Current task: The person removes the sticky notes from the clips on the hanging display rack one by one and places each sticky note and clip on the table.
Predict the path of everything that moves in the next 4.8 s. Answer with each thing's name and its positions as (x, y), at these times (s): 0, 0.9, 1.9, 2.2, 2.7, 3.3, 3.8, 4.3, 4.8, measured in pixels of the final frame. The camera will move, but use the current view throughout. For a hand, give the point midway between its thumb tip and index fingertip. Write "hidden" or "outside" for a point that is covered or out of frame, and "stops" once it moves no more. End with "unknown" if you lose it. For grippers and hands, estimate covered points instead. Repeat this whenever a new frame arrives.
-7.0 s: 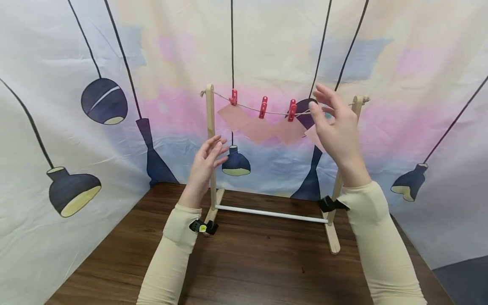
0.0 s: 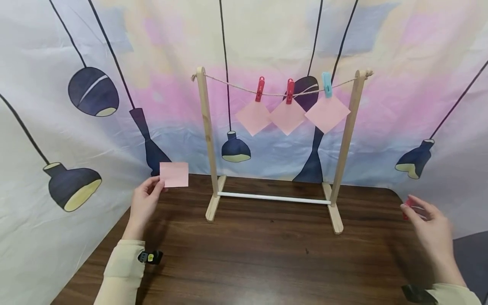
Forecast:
pink sticky note: (174, 175) (183, 184) (187, 200) (188, 206) stops
red clothespin: (408, 207) (387, 214) (369, 221) (367, 224) stops
left hand: (156, 181) (164, 188) (166, 203) (166, 206) (167, 209) stops
right hand: (402, 202) (381, 208) (363, 218) stops

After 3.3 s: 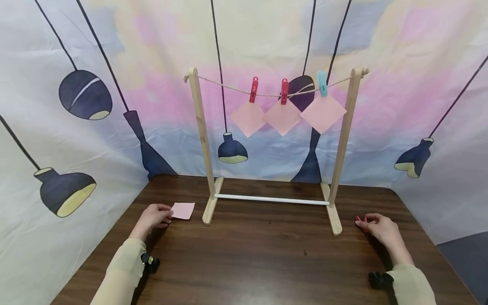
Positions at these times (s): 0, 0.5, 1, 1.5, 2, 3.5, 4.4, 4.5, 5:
left hand: (164, 213) (164, 213) (163, 214) (162, 215) (160, 209) (178, 168) (189, 146) (193, 145) (211, 138)
right hand: (358, 219) (358, 218) (360, 219) (361, 218) (368, 215) (370, 154) (345, 113) (340, 110) (312, 95)

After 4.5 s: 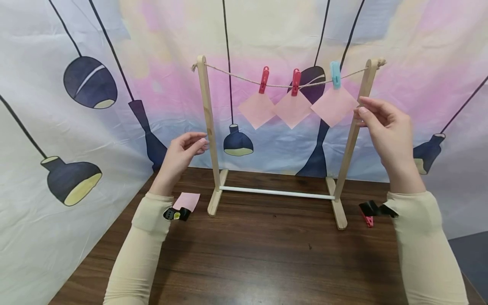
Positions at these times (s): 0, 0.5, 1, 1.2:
left hand: (199, 137) (218, 131) (234, 125) (239, 125)
right hand: (354, 103) (325, 87) (284, 74) (275, 70)

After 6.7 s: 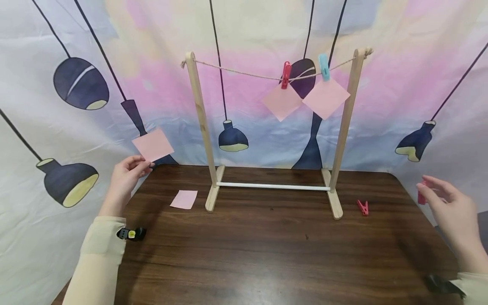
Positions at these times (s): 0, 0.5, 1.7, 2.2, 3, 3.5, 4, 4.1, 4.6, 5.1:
pink sticky note: (153, 145) (153, 159) (159, 179) (158, 187) (157, 191) (156, 193) stops
red clothespin: (423, 192) (420, 203) (394, 201) (386, 204) (381, 206) stops
left hand: (141, 161) (138, 172) (141, 187) (136, 192) (135, 197) (134, 198) stops
right hand: (417, 182) (417, 194) (390, 201) (382, 204) stops

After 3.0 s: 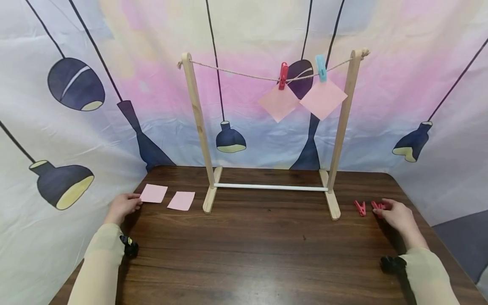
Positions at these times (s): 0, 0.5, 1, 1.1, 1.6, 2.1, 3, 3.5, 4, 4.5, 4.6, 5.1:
left hand: (131, 199) (130, 200) (130, 200) (129, 200) (130, 201) (127, 201) (141, 174) (165, 152) (188, 139) (214, 130) (220, 128) (237, 114)
right hand: (377, 206) (377, 206) (378, 205) (378, 206) (378, 206) (378, 205) (383, 186) (377, 167) (369, 148) (361, 130) (358, 127) (346, 111)

